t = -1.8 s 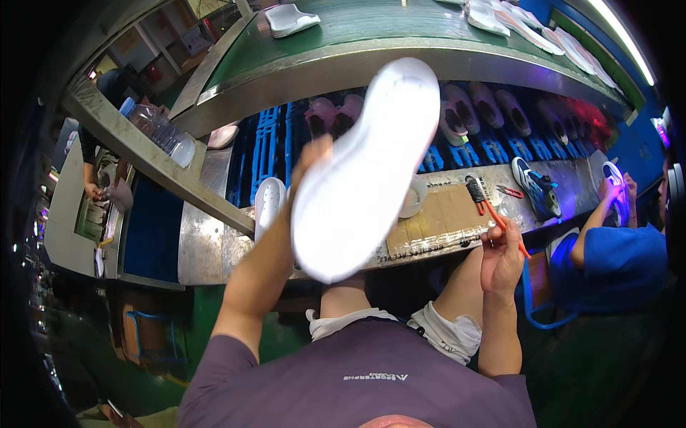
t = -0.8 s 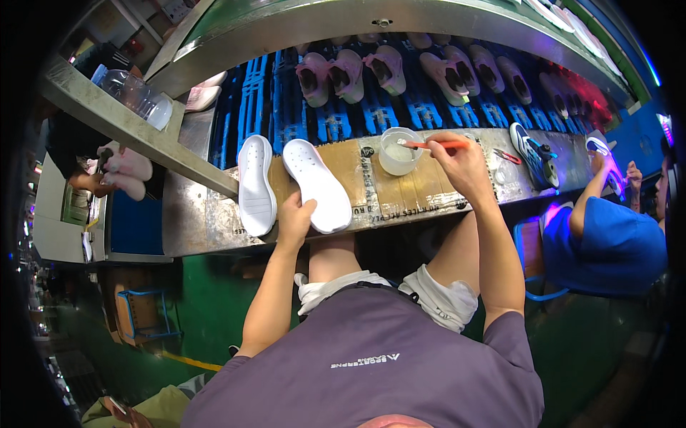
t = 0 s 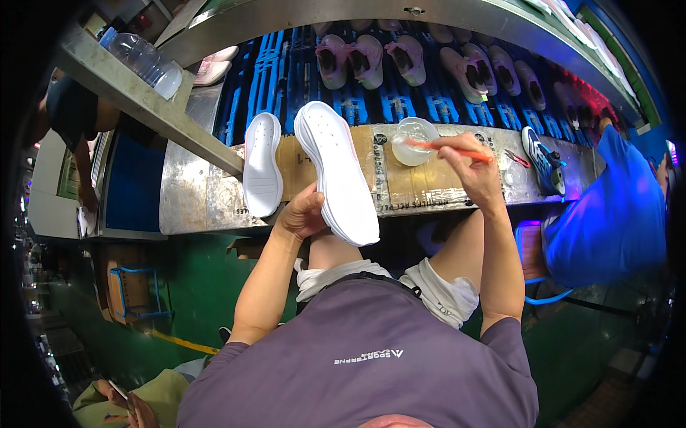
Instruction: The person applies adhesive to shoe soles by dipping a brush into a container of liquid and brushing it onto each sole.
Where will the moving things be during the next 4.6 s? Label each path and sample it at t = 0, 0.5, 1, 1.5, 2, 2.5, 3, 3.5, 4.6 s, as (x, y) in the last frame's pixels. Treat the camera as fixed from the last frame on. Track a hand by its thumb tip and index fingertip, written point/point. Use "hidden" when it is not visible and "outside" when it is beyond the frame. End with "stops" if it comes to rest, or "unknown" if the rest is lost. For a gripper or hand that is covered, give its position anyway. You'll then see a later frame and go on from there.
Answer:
orange-handled brush: (448, 150) (419, 202) (427, 186) (417, 213) (407, 255) (435, 180) (470, 183) (460, 186) (451, 137)
white and pink shoe sole: (338, 173) (325, 155) (288, 162) (331, 204) (324, 169) (334, 156) outside hidden hidden
white and pink shoe sole: (262, 165) (262, 165) (262, 165) (262, 165) (262, 165) (262, 165) (262, 165) (262, 163) (320, 208)
left hand: (321, 198)/(353, 172) (313, 188)/(341, 151) (357, 214)/(320, 115) (364, 180)/(335, 147) (356, 147)/(330, 116) (354, 203)/(341, 149) outside (270, 160)/(249, 158) (285, 180)/(333, 182)
right hand: (443, 152)/(438, 145) (417, 208)/(411, 199) (427, 188)/(419, 185) (420, 215)/(408, 209) (403, 253)/(388, 249) (461, 176)/(435, 175) (492, 188)/(474, 182) (476, 188)/(460, 181) (451, 135)/(450, 131)

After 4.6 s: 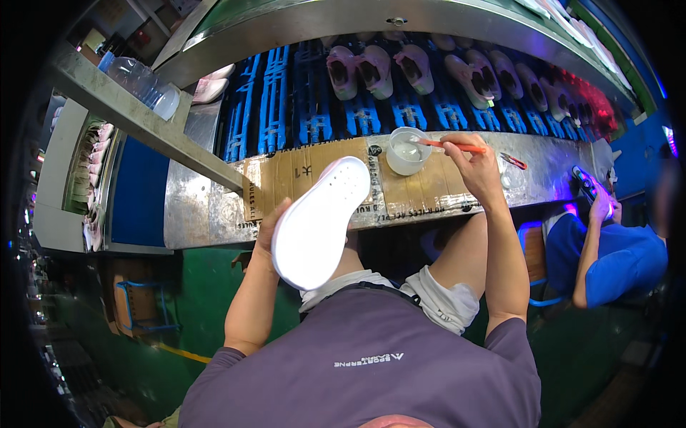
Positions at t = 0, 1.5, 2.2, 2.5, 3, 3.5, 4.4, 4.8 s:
orange-handled brush: (448, 146) (396, 216) (398, 220) (397, 216) (389, 237) (392, 206) (450, 176) (468, 169)
white and pink shoe sole: (320, 221) (326, 179) (284, 155) (253, 159) (274, 243) (296, 260) (240, 63) outside
left hand: (286, 195)/(333, 195) (296, 204)/(326, 156) (284, 210)/(285, 126) (329, 233)/(289, 143) (322, 193)/(292, 147) (339, 232)/(298, 187) (178, 91)/(258, 44) (222, 10)/(199, 6)
right hand: (448, 143)/(447, 139) (396, 219)/(391, 211) (399, 224)/(394, 218) (396, 214)/(389, 215) (392, 233)/(380, 235) (390, 209)/(385, 200) (461, 175)/(449, 170) (475, 168)/(466, 164)

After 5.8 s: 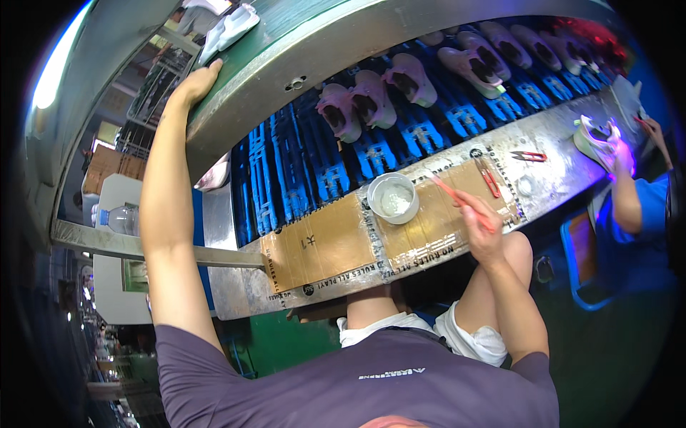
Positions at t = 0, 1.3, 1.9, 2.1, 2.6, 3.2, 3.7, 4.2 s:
orange-handled brush: (459, 200) (395, 196) stops
left hand: (220, 60)/(209, 76) (227, 92)/(217, 93) (382, 293)/(397, 260) (411, 311)/(414, 293) (411, 312)/(400, 304) (413, 313)/(417, 299) (415, 310)/(412, 284) (414, 306)/(410, 282)
right hand: (464, 206)/(457, 190) (451, 285)/(447, 285) (424, 277)/(424, 277) (420, 280)/(419, 279) (425, 282)/(422, 281) (427, 292)/(423, 286) (422, 288)/(418, 283) (422, 283)/(419, 282)

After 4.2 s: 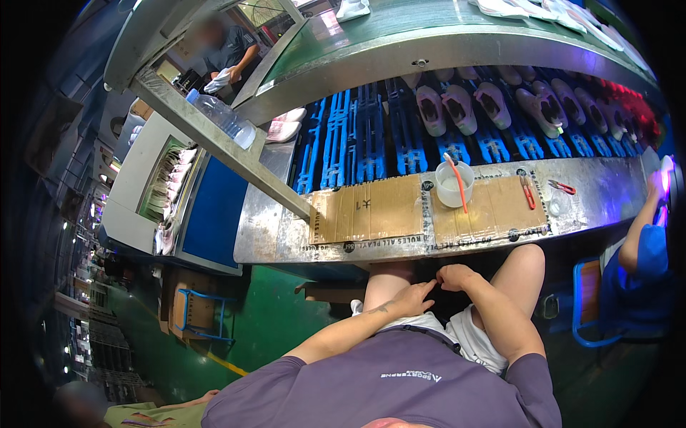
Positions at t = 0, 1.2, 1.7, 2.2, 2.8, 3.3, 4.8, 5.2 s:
orange-handled brush: (458, 180) (458, 180) (458, 180) (458, 180) (458, 180) (458, 180) (477, 163) (474, 168)
stack of white shoe soles: hidden (230, 211) (230, 211) (244, 218) (253, 268) (320, 217) (314, 190) (314, 190)
white and pink shoe sole: hidden (258, 214) (258, 214) (258, 214) (278, 244) (367, 206) (362, 214) (361, 205)
white and pink shoe sole: hidden hidden hidden hidden hidden (370, 189) (363, 162) (363, 162)
left hand: (432, 303)/(434, 280) (431, 306)/(432, 288) (321, 280)/(328, 262) (259, 221)/(258, 221) (280, 272)/(287, 268) (335, 224)/(335, 214) (337, 218)/(379, 207) (344, 230)/(386, 204)
right hand: (445, 285)/(441, 285) (442, 287)/(439, 284) (437, 278)/(437, 271) (307, 231)/(322, 230) (307, 253)/(308, 247) (387, 223)/(390, 223) (476, 164)/(475, 161) (472, 171)/(475, 168)

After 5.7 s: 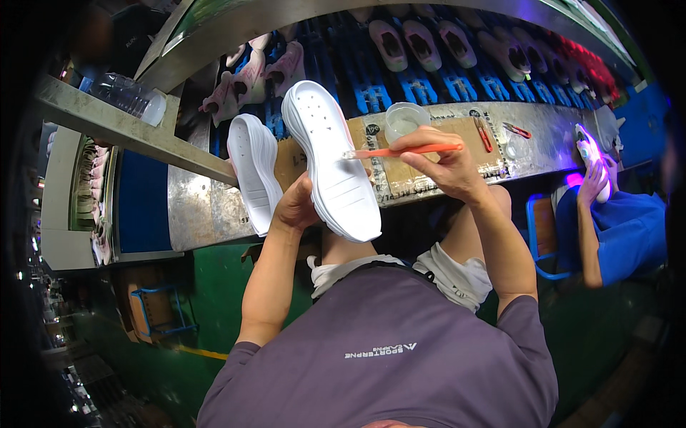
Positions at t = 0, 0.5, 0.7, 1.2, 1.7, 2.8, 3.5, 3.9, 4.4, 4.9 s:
orange-handled brush: (403, 151) (411, 168) (413, 169) (407, 189) (403, 241) (484, 165) (438, 123) (428, 112) (439, 119) (408, 135)
white and pink shoe sole: (331, 163) (306, 145) (294, 144) (323, 209) (320, 174) outside hidden hidden hidden hidden
white and pink shoe sole: (322, 118) (322, 118) (322, 118) (322, 118) (322, 118) (322, 118) (322, 145) (321, 169) (301, 157) (311, 155)
left hand: (303, 182)/(347, 157) (304, 187)/(322, 130) (320, 197)/(310, 123) (354, 185)/(318, 141) (347, 155)/(317, 123) outside (339, 173)/(309, 149) (320, 173)/(291, 145) (276, 174)/(325, 151) (293, 176)/(330, 147)
right hand: (404, 160)/(398, 150) (408, 176)/(402, 169) (412, 175)/(407, 167) (409, 195)/(399, 187) (394, 247)/(385, 239) (496, 174)/(487, 161) (438, 124)/(437, 121) (425, 113)/(426, 116) (435, 119)/(435, 117) (407, 140)/(401, 134)

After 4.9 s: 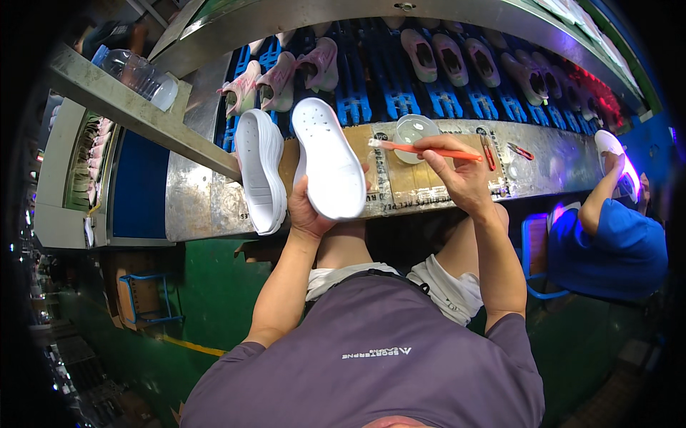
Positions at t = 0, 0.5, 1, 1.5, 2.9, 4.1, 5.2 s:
orange-handled brush: (427, 150) (416, 190) (425, 179) (416, 207) (492, 169) (430, 129) (414, 203)
white and pink shoe sole: (328, 159) (326, 147) (297, 133) (329, 217) (373, 128) hidden hidden
white and pink shoe sole: hidden hidden (330, 119) (330, 119) (330, 119) (330, 171) (326, 151)
left hand: (304, 178)/(342, 151) (322, 193)/(344, 146) (342, 207)/(326, 133) (296, 165)/(335, 126) (313, 160)/(374, 128) (295, 177)/(330, 167) (321, 193)/(343, 154)
right hand: (424, 154)/(418, 147) (413, 196)/(406, 187) (424, 186)/(418, 178) (416, 210)/(404, 204) (510, 175)/(495, 164) (428, 128)/(429, 130) (414, 207)/(406, 200)

